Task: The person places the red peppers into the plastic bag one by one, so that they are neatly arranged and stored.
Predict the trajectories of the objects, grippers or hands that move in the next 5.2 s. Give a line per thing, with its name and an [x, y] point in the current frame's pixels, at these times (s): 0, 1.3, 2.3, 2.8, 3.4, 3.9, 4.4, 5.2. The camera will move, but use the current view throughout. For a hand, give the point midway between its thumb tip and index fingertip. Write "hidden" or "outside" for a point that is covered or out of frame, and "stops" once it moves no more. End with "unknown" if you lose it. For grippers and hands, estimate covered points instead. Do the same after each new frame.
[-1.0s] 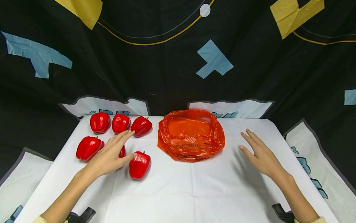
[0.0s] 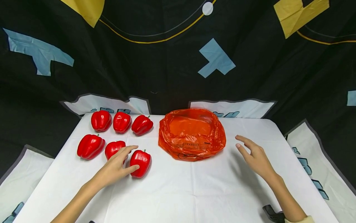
red bell pepper: [141, 164] [141, 164] [143, 165] [149, 160] [169, 146] [186, 135] [196, 127] [202, 124]
left hand: [135, 156] [136, 158] [139, 160] [144, 154] [163, 140] [179, 130] [189, 122] [197, 118]
right hand: [231, 141] [223, 142] [217, 142] stops

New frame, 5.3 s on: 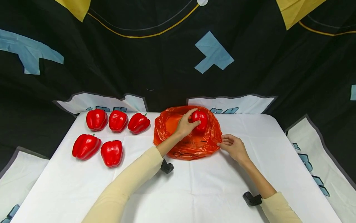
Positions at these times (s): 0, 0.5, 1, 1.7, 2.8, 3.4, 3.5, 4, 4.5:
left hand: [194, 115] [195, 114] [197, 115] [196, 115] [190, 119] [180, 124] [177, 124] [157, 125] [125, 131]

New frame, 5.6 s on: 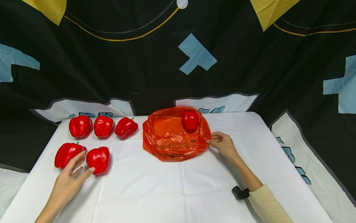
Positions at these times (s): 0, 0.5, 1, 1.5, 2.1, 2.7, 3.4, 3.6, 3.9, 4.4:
red bell pepper: [98, 161] [98, 161] [98, 161] [98, 161] [99, 161] [98, 162] [103, 156] [109, 151] [120, 144] [137, 137]
left hand: [87, 158] [89, 158] [92, 158] [93, 156] [94, 156] [94, 156] [98, 150] [104, 146] [114, 140] [132, 132]

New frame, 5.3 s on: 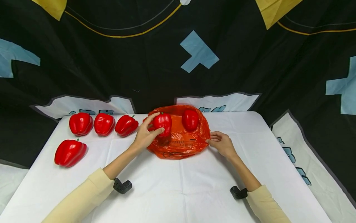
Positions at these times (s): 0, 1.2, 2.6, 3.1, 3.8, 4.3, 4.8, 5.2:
red bell pepper: [162, 125] [172, 120] [175, 119] stops
left hand: [158, 121] [168, 116] [170, 115] [171, 114] [170, 113] [170, 113] [166, 113] [161, 115]

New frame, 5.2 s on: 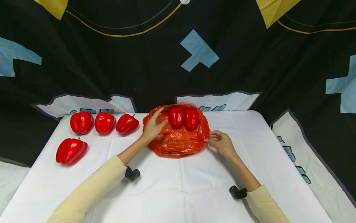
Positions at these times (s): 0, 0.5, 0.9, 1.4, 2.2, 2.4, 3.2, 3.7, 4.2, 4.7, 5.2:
red bell pepper: [127, 125] [127, 125] [127, 125] [127, 125] [127, 125] [127, 125] [128, 125] [130, 126] [136, 123] [145, 116] [153, 117]
left hand: [162, 114] [150, 115] [135, 116] [122, 117] [123, 118] [123, 118] [127, 121] [128, 123] [133, 118] [142, 112] [151, 113]

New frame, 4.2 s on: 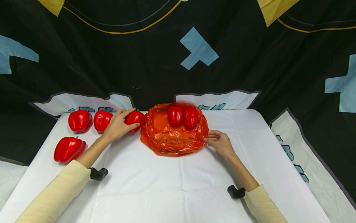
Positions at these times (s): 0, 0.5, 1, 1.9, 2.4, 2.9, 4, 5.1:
red bell pepper: [135, 121] [144, 115] [152, 116] [159, 117] stops
left hand: [132, 117] [141, 111] [150, 111] [157, 113] [158, 114] [153, 112] [106, 125] [64, 138]

